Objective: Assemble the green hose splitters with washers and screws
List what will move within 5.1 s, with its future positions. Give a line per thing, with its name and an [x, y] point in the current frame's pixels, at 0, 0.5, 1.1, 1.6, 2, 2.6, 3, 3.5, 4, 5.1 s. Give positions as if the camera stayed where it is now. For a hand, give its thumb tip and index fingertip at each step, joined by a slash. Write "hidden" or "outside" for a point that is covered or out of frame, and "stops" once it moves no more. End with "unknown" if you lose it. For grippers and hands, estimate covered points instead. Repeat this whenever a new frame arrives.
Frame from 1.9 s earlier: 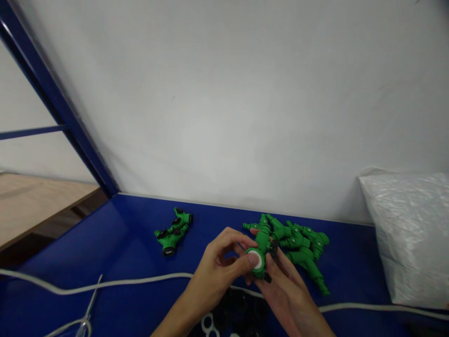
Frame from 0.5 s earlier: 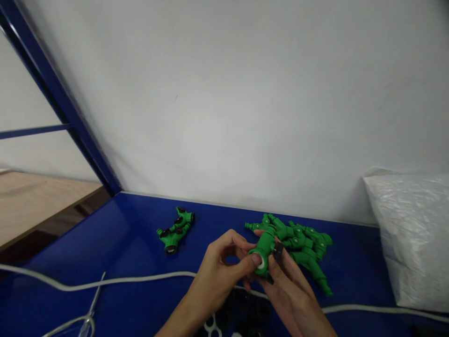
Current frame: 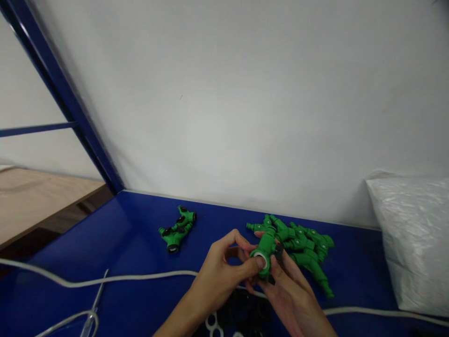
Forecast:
green Y hose splitter with black knobs: [265, 253] [263, 257] [265, 252] [263, 252] [276, 244] [280, 246] [266, 246] [266, 244] [272, 257] [278, 253]
round white washer: [260, 261] [263, 253] [257, 257] [255, 255] [274, 239] [279, 239] hidden hidden hidden hidden
black threaded adapter ring: hidden hidden hidden hidden hidden [251, 284] [254, 250] [253, 252] [250, 249] [264, 247]
left hand: [268, 262]/[251, 257] [261, 249]/[252, 252] [262, 252]/[249, 252] [262, 252]/[251, 253] [262, 316]/[261, 281] [251, 302]/[264, 282] [258, 264]/[259, 240] [256, 249]/[254, 244] [253, 242]/[250, 244] [280, 282]/[263, 241]
right hand: [272, 253]/[261, 235] [270, 251]/[256, 241] [270, 253]/[261, 237] [268, 252]/[262, 233] [283, 239]/[276, 231] [290, 239]/[274, 233] [271, 248]/[261, 234] [266, 254]/[261, 233] [254, 264]/[254, 244] [273, 257]/[263, 242]

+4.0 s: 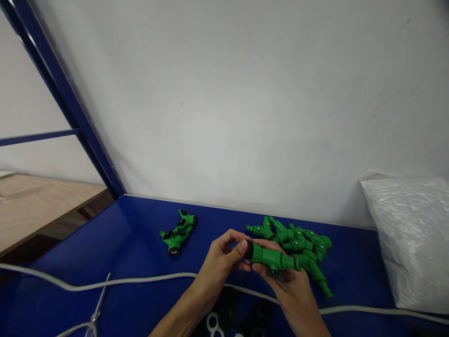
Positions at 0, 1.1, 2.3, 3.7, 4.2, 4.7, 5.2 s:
green Y hose splitter with black knobs: [270, 257] [276, 254] [236, 241] [237, 245] [226, 239] [228, 242] [229, 246]
black threaded adapter ring: [249, 250] [262, 248] [249, 245] hidden [236, 237] [234, 237] [234, 247]
small white polygonal washer: hidden hidden hidden hidden outside outside [239, 258]
left hand: [251, 243]/[249, 246] [278, 281]/[262, 242] [238, 234]/[239, 223] [251, 249]/[248, 237] [229, 226]/[236, 225] [227, 227]/[237, 226] [229, 230]/[242, 231]
right hand: [253, 265]/[252, 246] [271, 257]/[261, 243] [249, 264]/[251, 238] [252, 262]/[252, 280] [239, 306]/[246, 318] outside [244, 273]/[233, 267]

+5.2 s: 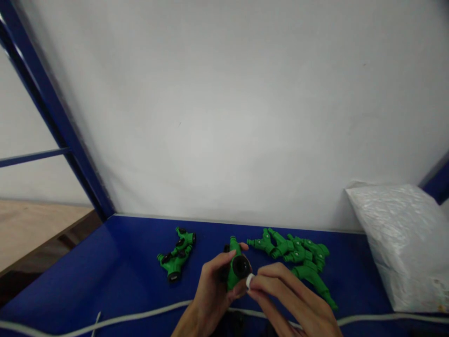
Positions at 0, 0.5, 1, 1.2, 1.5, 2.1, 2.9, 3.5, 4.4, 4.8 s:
green Y hose splitter with black knobs: [236, 266] [236, 267] [240, 272] [238, 270] [238, 270] [244, 247] [242, 252] [236, 250] [239, 255] [240, 252]
black threaded adapter ring: [241, 267] [244, 270] [248, 278] [246, 276] [247, 278] [251, 257] [244, 265] [246, 255] [255, 264] [249, 259]
small white polygonal washer: [250, 281] [244, 271] [248, 277] [247, 276] [248, 278] [250, 256] [243, 264] [246, 254] [250, 257] [251, 258]
left hand: [235, 249]/[248, 248] [238, 254]/[248, 250] [241, 258]/[252, 256] [242, 257]/[251, 254] [243, 260]/[250, 252] [242, 255]/[240, 240] [246, 263]/[246, 248] [238, 248]/[246, 248] [245, 258]/[248, 253] [239, 252]/[246, 248]
right hand: [255, 295]/[245, 290] [250, 272]/[242, 279] [247, 274]/[253, 272] [246, 269]/[251, 272] [247, 272]/[250, 274] [250, 261]/[246, 246] [248, 271]/[242, 252] [248, 262]/[245, 246] [261, 262]/[259, 260] [258, 263]/[254, 253]

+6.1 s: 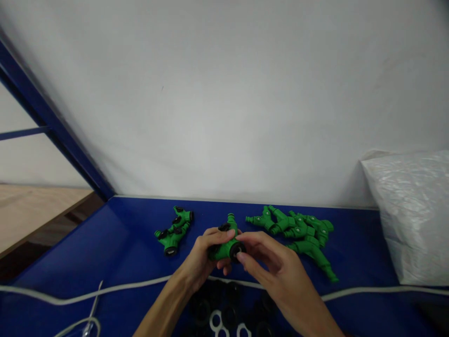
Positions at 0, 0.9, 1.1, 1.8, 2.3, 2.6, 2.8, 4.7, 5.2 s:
green Y hose splitter with black knobs: [226, 245] [224, 253] [225, 250] [232, 231] [231, 228] [218, 235] hidden [193, 232] [193, 232]
black threaded adapter ring: [237, 251] [235, 249] [238, 246] [248, 239] hidden hidden hidden [205, 231] [205, 231]
green Y hose splitter: [265, 220] [265, 220] [265, 220] [265, 220] [265, 220] [265, 220] [265, 220] [263, 217] [240, 221]
left hand: [235, 230]/[238, 243] [233, 237]/[238, 250] [234, 231]/[238, 249] [233, 232]/[234, 221] [238, 232]/[232, 212] [223, 231]/[218, 226] [211, 226]/[214, 216] [262, 223]/[260, 217] [245, 235]/[235, 227]
right hand: [238, 254]/[233, 245] [241, 256]/[231, 246] [236, 255]/[232, 238] [245, 244]/[251, 246] [242, 242]/[239, 237] [240, 247]/[235, 240] [242, 246]/[236, 241] unknown

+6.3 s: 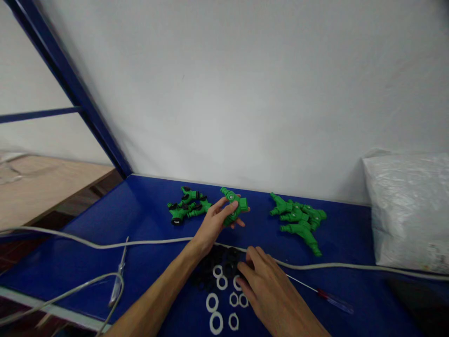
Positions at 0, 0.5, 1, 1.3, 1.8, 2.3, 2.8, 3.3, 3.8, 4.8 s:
green Y hose splitter: [235, 206] [236, 210] [244, 213] [247, 216] [250, 222] [250, 223] [248, 222] [248, 223] [246, 224] [246, 227]
small black valve knob: hidden hidden [273, 215] [274, 207] [274, 211] [260, 213] [257, 216] [259, 216] [256, 217] [257, 220]
left hand: [239, 201]/[242, 197] [242, 204]/[243, 209] [251, 210]/[251, 204] [253, 212]/[258, 202] [251, 217]/[261, 212] [252, 212]/[259, 220] [253, 213]/[259, 214] [252, 214]/[258, 223] [250, 211]/[245, 234] [250, 215]/[253, 234]

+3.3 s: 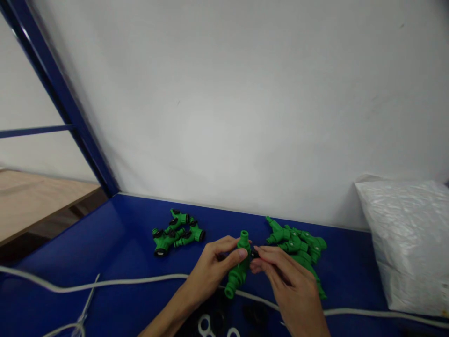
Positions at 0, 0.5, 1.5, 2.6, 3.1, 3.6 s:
green Y hose splitter: [241, 264] [240, 265] [239, 268] [225, 266] [222, 269] [230, 280]
small black valve knob: [254, 253] [250, 254] [252, 256] [235, 249] [233, 250] [242, 265]
left hand: [247, 250]/[254, 260] [244, 245]/[239, 274] [245, 251]/[248, 274] [235, 249]/[237, 243] [229, 247]/[236, 244] [238, 261]/[245, 257]
right hand: [260, 259]/[253, 259] [258, 266]/[248, 258] [251, 260]/[253, 276] outside unknown

